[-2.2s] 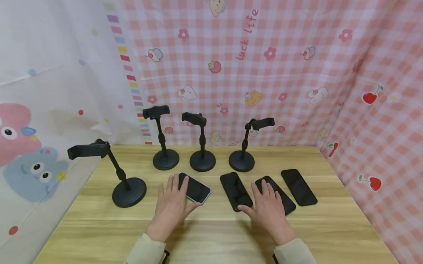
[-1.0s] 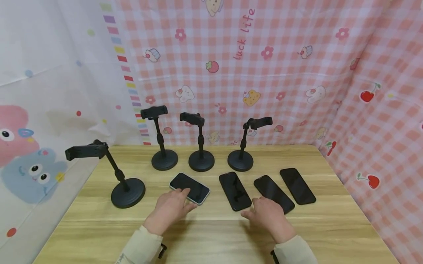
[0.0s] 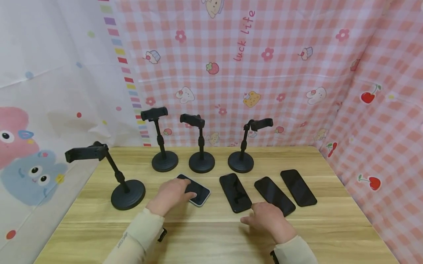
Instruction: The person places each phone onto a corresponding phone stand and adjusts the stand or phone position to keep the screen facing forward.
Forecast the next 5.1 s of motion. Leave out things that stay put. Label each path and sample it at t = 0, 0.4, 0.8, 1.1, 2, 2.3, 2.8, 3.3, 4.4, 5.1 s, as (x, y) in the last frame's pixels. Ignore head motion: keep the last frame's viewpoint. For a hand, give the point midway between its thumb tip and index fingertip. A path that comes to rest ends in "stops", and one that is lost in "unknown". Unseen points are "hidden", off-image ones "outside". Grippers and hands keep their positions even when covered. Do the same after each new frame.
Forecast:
black phone stand: (202, 142) (202, 142) (202, 142) (202, 142) (202, 142) (202, 142) (202, 143) (206, 147) (212, 156) (212, 156)
left hand: (193, 186) (193, 180) (194, 169) (196, 162) (201, 139) (203, 134) (203, 136) (208, 135) (213, 147) (214, 147)
right hand: (244, 212) (244, 212) (245, 216) (247, 220) (249, 222) (250, 223) (251, 225) (250, 226) (246, 226) (247, 223)

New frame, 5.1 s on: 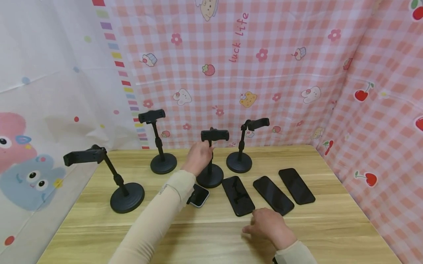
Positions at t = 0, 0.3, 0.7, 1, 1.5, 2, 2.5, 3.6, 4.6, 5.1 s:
left hand: (211, 148) (212, 148) (212, 148) (211, 149) (211, 150) (207, 150) (202, 140) (215, 138) stops
right hand: (246, 222) (247, 221) (247, 217) (245, 212) (243, 206) (243, 203) (242, 203) (242, 202) (236, 200) (237, 200)

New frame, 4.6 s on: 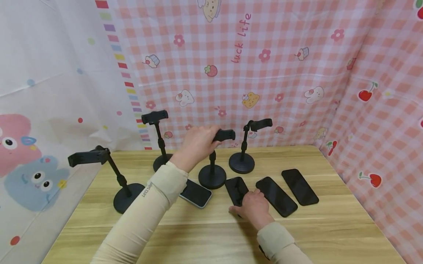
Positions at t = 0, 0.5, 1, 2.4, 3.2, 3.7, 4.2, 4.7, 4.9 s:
black smartphone: (239, 196) (239, 196) (240, 196) (243, 199) (244, 198) (244, 188) (245, 176) (246, 169) (247, 165)
left hand: (219, 138) (220, 136) (219, 135) (211, 139) stops
right hand: (239, 200) (240, 201) (239, 202) (245, 204) (245, 204) (245, 193) (244, 184) (244, 176) (244, 172)

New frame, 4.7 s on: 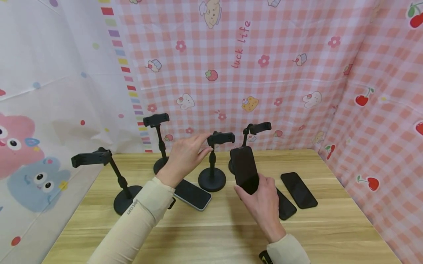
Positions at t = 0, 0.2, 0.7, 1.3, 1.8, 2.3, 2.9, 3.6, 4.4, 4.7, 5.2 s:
black smartphone: (245, 171) (247, 167) (240, 157) (228, 145) (224, 141) (222, 140) (225, 138) (225, 138) (225, 138) (224, 139) (220, 140)
right hand: (243, 178) (244, 174) (238, 166) (226, 154) (222, 149) (221, 148) (223, 146) (224, 145) (223, 145) (225, 141) (225, 136)

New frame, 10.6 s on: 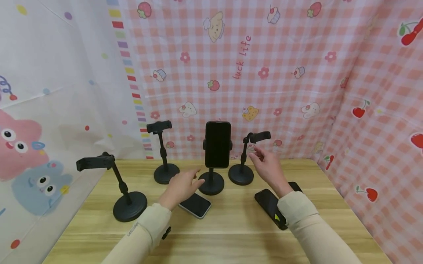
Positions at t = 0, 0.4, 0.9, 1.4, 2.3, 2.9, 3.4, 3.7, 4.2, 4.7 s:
black phone stand: (243, 157) (243, 157) (243, 157) (241, 155) (243, 157) (245, 163) (247, 162) stops
left hand: (203, 174) (196, 190) (184, 204) (180, 213) (185, 214) (186, 215) stops
right hand: (248, 149) (256, 148) (264, 143) (261, 136) (254, 141) (255, 146) (251, 146) (253, 147) stops

